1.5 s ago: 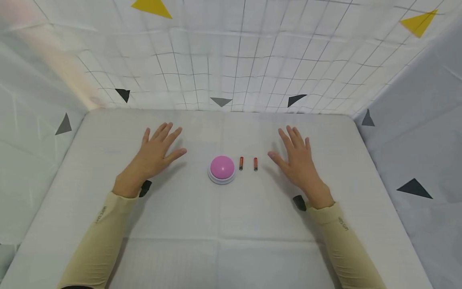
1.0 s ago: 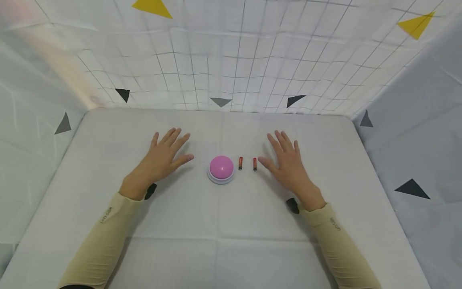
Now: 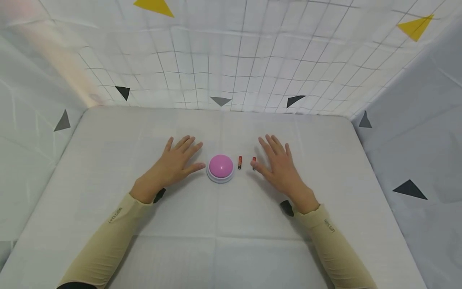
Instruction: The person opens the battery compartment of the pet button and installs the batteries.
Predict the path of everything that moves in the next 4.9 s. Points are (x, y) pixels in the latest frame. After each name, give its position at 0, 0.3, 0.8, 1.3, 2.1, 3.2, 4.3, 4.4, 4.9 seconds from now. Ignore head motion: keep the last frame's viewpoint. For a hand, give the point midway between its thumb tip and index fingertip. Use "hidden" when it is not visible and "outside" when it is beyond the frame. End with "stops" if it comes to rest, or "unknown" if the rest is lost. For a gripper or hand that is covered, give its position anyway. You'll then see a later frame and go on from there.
pink and white pet button: (221, 169) (221, 169) (221, 169) (221, 169) (219, 168) (217, 175) stops
left hand: (207, 155) (210, 158) (214, 162) (218, 165) (219, 167) (219, 178) stops
right hand: (260, 151) (257, 153) (251, 155) (242, 160) (225, 168) (224, 175) (225, 181) stops

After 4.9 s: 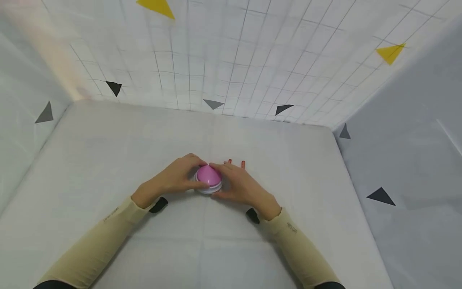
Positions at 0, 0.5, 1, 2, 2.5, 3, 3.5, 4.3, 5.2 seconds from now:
right hand: (216, 181) (218, 180) (218, 178) (221, 173) stops

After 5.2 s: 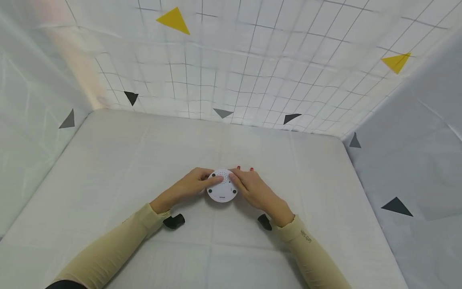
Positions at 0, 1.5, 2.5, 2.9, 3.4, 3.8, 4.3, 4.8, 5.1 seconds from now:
right hand: (232, 176) (225, 188) (227, 187) (223, 191) (224, 191) (224, 191) (224, 192) stops

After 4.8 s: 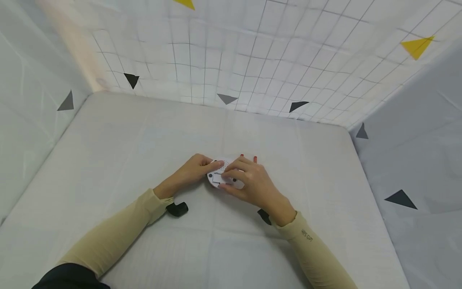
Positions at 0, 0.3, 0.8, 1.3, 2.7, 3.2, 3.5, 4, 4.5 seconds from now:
white battery cover: (222, 179) (222, 180) (225, 180) (236, 170) (261, 156) (267, 155) (270, 157) stops
right hand: (227, 182) (226, 184) (227, 182) (238, 173) (263, 159) (270, 157) stops

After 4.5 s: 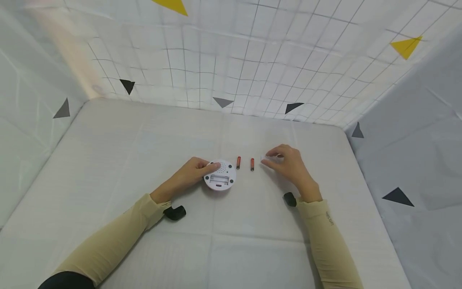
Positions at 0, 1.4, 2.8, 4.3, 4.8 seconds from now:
red and black battery: (252, 164) (252, 165) (239, 169) (226, 179) (222, 179)
right hand: (270, 159) (256, 167) (242, 171) (228, 181) (234, 179)

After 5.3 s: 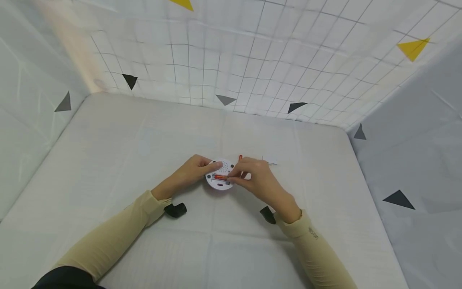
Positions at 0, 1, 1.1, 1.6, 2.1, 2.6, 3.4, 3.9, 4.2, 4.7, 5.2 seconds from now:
red and black battery: (240, 157) (240, 157) (240, 157) (240, 157) (240, 157) (240, 157) (241, 164) (243, 167) (242, 165) (240, 161) (233, 164)
right hand: (233, 180) (232, 180) (231, 181) (231, 181) (238, 167) (245, 159) (247, 166) (247, 168) (247, 167) (243, 163) (236, 165)

